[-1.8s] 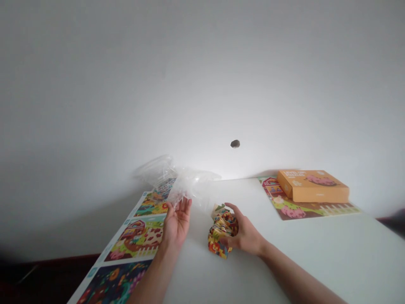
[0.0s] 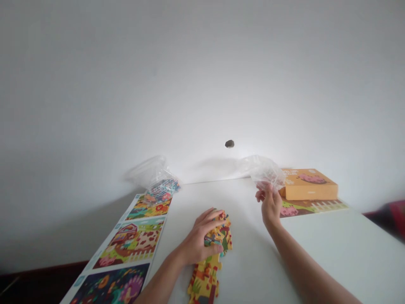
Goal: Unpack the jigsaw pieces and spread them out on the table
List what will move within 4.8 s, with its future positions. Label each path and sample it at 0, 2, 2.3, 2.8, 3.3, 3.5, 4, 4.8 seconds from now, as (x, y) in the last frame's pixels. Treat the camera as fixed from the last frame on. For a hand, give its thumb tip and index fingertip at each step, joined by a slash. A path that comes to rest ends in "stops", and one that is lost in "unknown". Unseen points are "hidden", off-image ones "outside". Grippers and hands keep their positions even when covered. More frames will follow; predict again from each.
pile of colorful jigsaw pieces: (213, 252) (213, 253) (213, 251) (216, 244) (221, 222) (222, 224) (219, 217) (219, 214)
empty clear plastic bag: (264, 171) (298, 167) stops
orange puzzle box: (307, 184) (303, 185) (297, 180) stops
left hand: (223, 250)/(225, 222) (223, 249)/(227, 224) (224, 251)/(228, 224) (219, 233)/(228, 224) (213, 222)/(220, 210) (214, 226)/(218, 210) (212, 222)/(214, 204) (216, 231)/(220, 213)
right hand: (270, 184)/(261, 185) (309, 185)/(325, 187) (293, 187)/(302, 188) outside/(173, 299) (235, 268)/(220, 265) (229, 257)/(218, 224) (218, 232)/(217, 204) (223, 215)/(225, 202)

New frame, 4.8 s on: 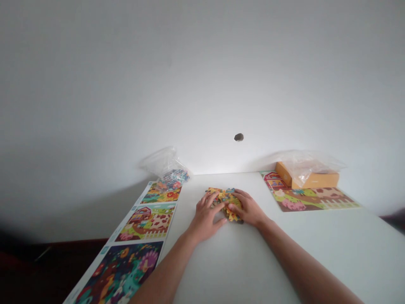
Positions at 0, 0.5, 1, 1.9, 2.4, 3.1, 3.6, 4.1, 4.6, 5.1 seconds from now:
pile of colorful jigsaw pieces: (226, 203) (223, 200) (223, 199) (222, 199) (222, 198) (226, 194) (227, 193) (229, 190) (224, 192) (223, 191)
left hand: (223, 218)/(227, 203) (224, 220)/(230, 205) (218, 213)/(225, 199) (199, 201)/(188, 193) (195, 202)/(178, 199) (181, 190)/(180, 186) (189, 190)/(191, 183) (228, 201)/(229, 187) (215, 196)/(218, 184) (210, 200)/(207, 186)
right hand: (230, 204)/(232, 193) (230, 206)/(232, 193) (241, 203)/(235, 193) (241, 199)/(241, 193) (242, 198)/(242, 193) (246, 193)/(246, 188) (247, 193)/(246, 187) (250, 189)/(248, 187) (232, 205)/(235, 184) (236, 199)/(236, 184)

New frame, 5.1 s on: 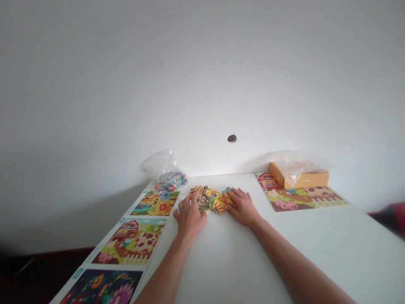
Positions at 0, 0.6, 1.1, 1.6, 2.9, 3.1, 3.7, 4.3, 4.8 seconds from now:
red and yellow lion jigsaw piece: hidden hidden hidden hidden (235, 196) (227, 196) (227, 200) (221, 221) (221, 241)
left hand: (200, 210)/(198, 195) (203, 206)/(205, 195) (207, 208)/(208, 195) (213, 213)/(219, 200) (210, 211)/(214, 197) (214, 216)/(219, 201) (217, 217)/(224, 209) (218, 212)/(222, 208) (204, 205)/(204, 195)
right hand: (227, 208)/(227, 191) (224, 212)/(219, 199) (231, 206)/(228, 189) (235, 208)/(232, 189) (243, 191)/(238, 188) (237, 194)/(235, 186) (229, 204)/(227, 192) (230, 206)/(224, 198) (229, 209)/(225, 196)

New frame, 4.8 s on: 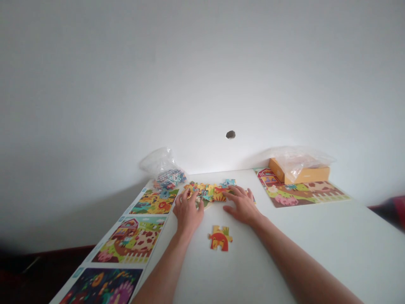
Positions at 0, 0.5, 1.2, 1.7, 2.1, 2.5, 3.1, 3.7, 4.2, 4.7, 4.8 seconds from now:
left hand: (201, 202)/(202, 193) (201, 204)/(201, 193) (206, 202)/(203, 193) (205, 203)/(205, 194) (209, 208)/(209, 195) (203, 202)/(198, 195) (211, 208)/(212, 198) (213, 212)/(216, 199) (204, 210)/(211, 194) (206, 205)/(205, 192) (205, 204)/(204, 191)
right hand: (227, 206)/(223, 193) (229, 204)/(223, 196) (228, 202)/(227, 189) (224, 207)/(220, 197) (231, 200)/(224, 192) (233, 195)/(238, 186) (226, 208)/(225, 188) (223, 210)/(218, 195) (223, 209)/(219, 197) (229, 202)/(224, 197) (232, 202)/(223, 195)

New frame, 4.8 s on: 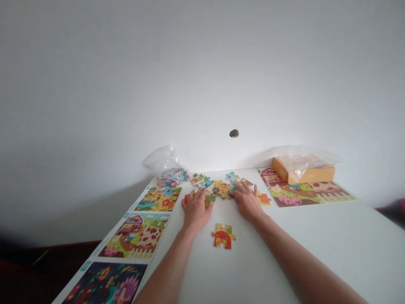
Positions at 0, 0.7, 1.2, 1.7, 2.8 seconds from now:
orange striped jigsaw piece: hidden hidden (220, 206) (231, 195) (229, 197)
left hand: (209, 202)/(208, 189) (197, 198)/(191, 189) (213, 198)/(214, 189) (203, 203)/(210, 195) (222, 215)/(218, 212)
right hand: (236, 200)/(227, 194) (231, 205)/(225, 200) (226, 203)/(225, 200) (236, 195)/(237, 197) (235, 194)/(236, 199)

